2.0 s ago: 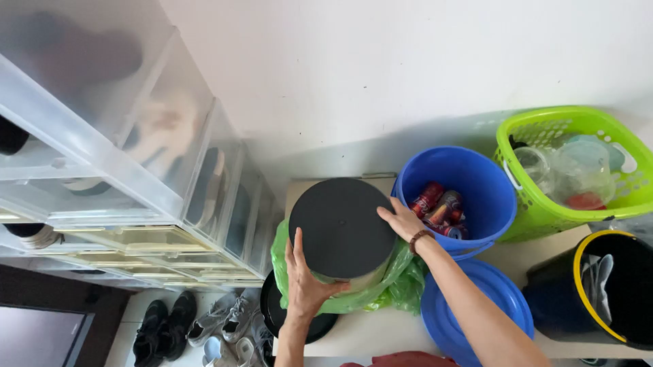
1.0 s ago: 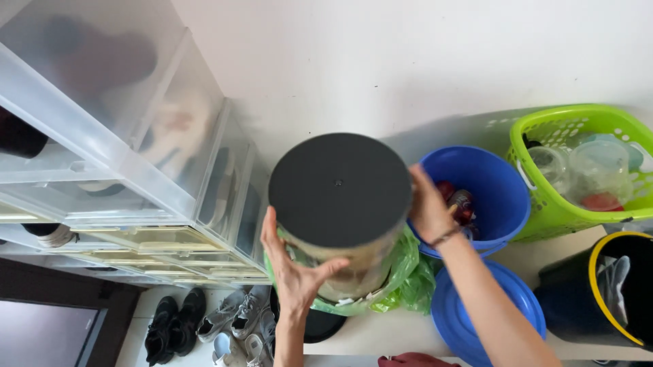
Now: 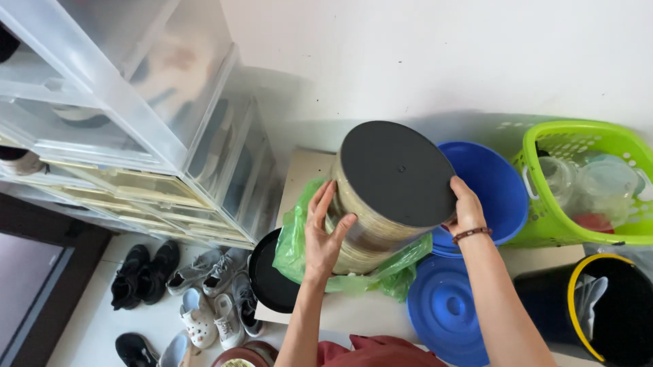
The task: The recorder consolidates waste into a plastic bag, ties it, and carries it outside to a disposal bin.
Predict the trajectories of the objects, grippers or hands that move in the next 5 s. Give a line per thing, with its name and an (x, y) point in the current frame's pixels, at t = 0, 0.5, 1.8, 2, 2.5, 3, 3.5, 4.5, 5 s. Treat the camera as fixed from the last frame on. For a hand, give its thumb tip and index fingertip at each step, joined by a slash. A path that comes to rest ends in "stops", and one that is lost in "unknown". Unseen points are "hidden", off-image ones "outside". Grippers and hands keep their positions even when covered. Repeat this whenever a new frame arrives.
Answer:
wood-grain waste bin with black handle: (386, 199) (384, 202) (355, 197) (357, 200) (367, 203) (365, 200) (352, 202) stops
light green plastic trash bag: (321, 260) (321, 260) (318, 259) (321, 267) (323, 278) (317, 279) (317, 279) (311, 277) (313, 276)
left hand: (356, 218)/(333, 184) (346, 225)/(316, 215) (307, 256)/(303, 238) (297, 260)/(298, 252) (311, 243)/(308, 244) (299, 239)/(296, 235) (300, 244)/(288, 236) (315, 286)/(307, 279) (306, 267)/(305, 274)
right hand: (454, 178)/(441, 176) (456, 181)/(444, 177) (385, 203)/(397, 193) (394, 201)/(408, 193) (396, 196)/(410, 188) (406, 185)/(422, 177) (380, 178)/(393, 170) (395, 167)/(407, 160) (387, 177)/(400, 170)

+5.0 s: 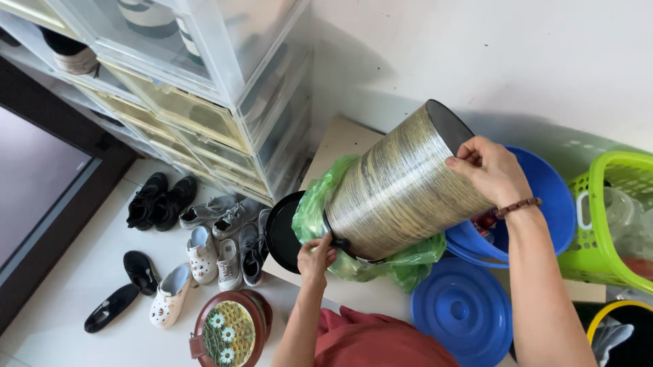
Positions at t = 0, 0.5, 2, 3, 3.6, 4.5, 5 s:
wood-grain waste bin with black handle: (406, 183) (399, 187) (401, 197) (384, 183) (402, 165) (436, 126) (435, 134)
left hand: (328, 234)/(324, 241) (336, 243)/(314, 246) (338, 218)/(324, 217) (328, 228)/(324, 227) (335, 222)/(316, 208) (349, 188)/(334, 176) (366, 156)/(352, 150)
right hand: (448, 163)/(463, 160) (432, 172)/(448, 168) (479, 155)/(510, 140) (481, 179)/(498, 158) (537, 186)/(538, 162) (618, 115)/(592, 92) (571, 103)/(560, 99)

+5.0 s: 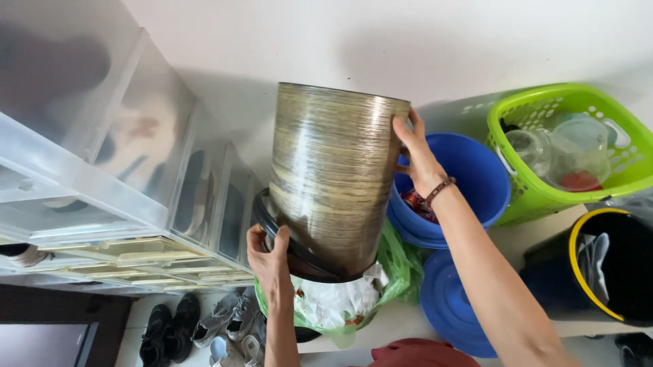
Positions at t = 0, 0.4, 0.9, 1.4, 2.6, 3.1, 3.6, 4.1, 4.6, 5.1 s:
wood-grain waste bin with black handle: (333, 181) (342, 160) (325, 184) (333, 186) (317, 174) (314, 181) stops
light green plastic trash bag: (332, 301) (332, 301) (332, 301) (332, 301) (332, 301) (332, 301) (334, 292) (331, 281) (332, 289) (329, 289)
white perforated plastic waste: (335, 299) (335, 299) (335, 299) (335, 299) (335, 299) (335, 299) (335, 299) (320, 271) (321, 295) (325, 290)
left hand: (284, 229)/(275, 228) (278, 199)/(268, 197) (303, 140)/(286, 146) (342, 181)/(336, 174) (314, 233)/(298, 218) (271, 285)/(243, 274) (278, 328)/(267, 326) (249, 309)/(249, 309) (273, 302)/(264, 304) (262, 289)/(260, 275)
right hand: (400, 121)/(411, 107) (402, 127)/(416, 125) (375, 178)/(384, 142) (375, 176)/(383, 154) (350, 165)/(359, 156) (364, 196)/(371, 180) (377, 298)/(397, 283) (379, 253)/(390, 236) (312, 271)/(305, 239) (327, 264)/(313, 236)

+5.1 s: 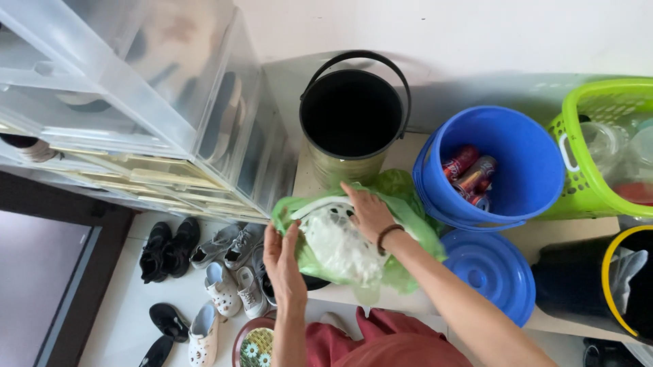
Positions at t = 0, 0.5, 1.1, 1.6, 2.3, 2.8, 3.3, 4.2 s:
light green plastic trash bag: (347, 240) (355, 238) (349, 226) (347, 232) (347, 240) (345, 243) (352, 247) (355, 255)
white perforated plastic waste: (342, 240) (348, 241) (353, 214) (357, 225) (357, 241) (371, 260) (359, 254) hidden
left hand: (290, 227)/(288, 213) (303, 232)/(286, 210) (328, 235)/(311, 205) (349, 232)/(332, 222) (340, 229)/(329, 219) (388, 242)/(354, 191) (361, 211)/(349, 211) (362, 220)/(350, 211)
right hand: (352, 215)/(344, 183) (402, 258)/(415, 259) (387, 203)/(392, 178) (358, 206)/(369, 193) (359, 216)/(365, 205) (373, 227)/(371, 204) (365, 194)/(355, 176) (360, 221)/(361, 218)

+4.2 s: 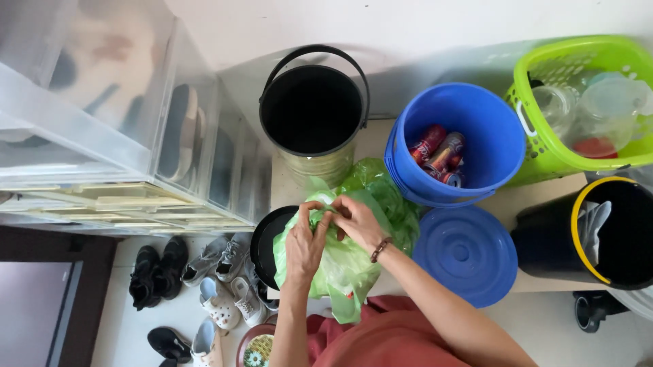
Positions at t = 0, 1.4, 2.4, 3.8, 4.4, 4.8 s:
light green plastic trash bag: (332, 250) (329, 239) (328, 233) (326, 229) (326, 235) (332, 266)
white perforated plastic waste: hidden (331, 200) hidden hidden hidden (341, 289)
left hand: (330, 214)/(317, 207) (326, 231)/(327, 220) (299, 257)/(288, 261) (333, 224)/(328, 213) (329, 226)/(324, 214) (327, 211)/(321, 207)
right hand: (331, 216)/(331, 212) (331, 211)/(335, 229) (366, 187)/(375, 190) (330, 227)/(332, 220) (345, 202)/(345, 201) (344, 201)/(343, 202)

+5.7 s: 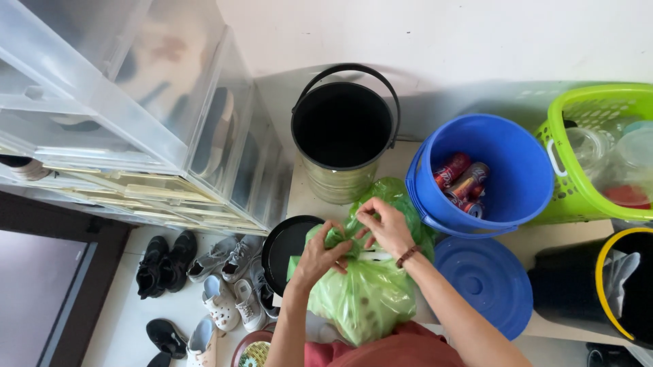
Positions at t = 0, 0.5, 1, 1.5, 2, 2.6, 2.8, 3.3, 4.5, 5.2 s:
light green plastic trash bag: (357, 285) (346, 259) (344, 259) (340, 260) (333, 280) (323, 253) (321, 263) (317, 265) (379, 245) (378, 232)
round black bin lid: (291, 253) (291, 253) (291, 253) (291, 253) (291, 253) (291, 253) (291, 253) (291, 253) (294, 259) (305, 249)
white perforated plastic waste: hidden hidden hidden hidden hidden (340, 226) (339, 229) (335, 237) (399, 220) (394, 215)
left hand: (348, 245)/(343, 234) (335, 240)/(332, 233) (345, 248)/(328, 241) (342, 243)/(339, 245) (331, 247)/(324, 241) (308, 249)/(303, 244) (308, 242)/(303, 242) (294, 251)/(293, 254) (283, 285)/(259, 283) (286, 285)/(275, 281)
right hand: (360, 216)/(360, 214) (360, 235)/(363, 237) (365, 238)/(366, 225) (351, 241)/(351, 233) (349, 245)/(338, 232) (319, 258)/(325, 251) (322, 257)/(326, 250) (318, 272)/(321, 267) (388, 270)/(374, 237) (353, 247)/(345, 231)

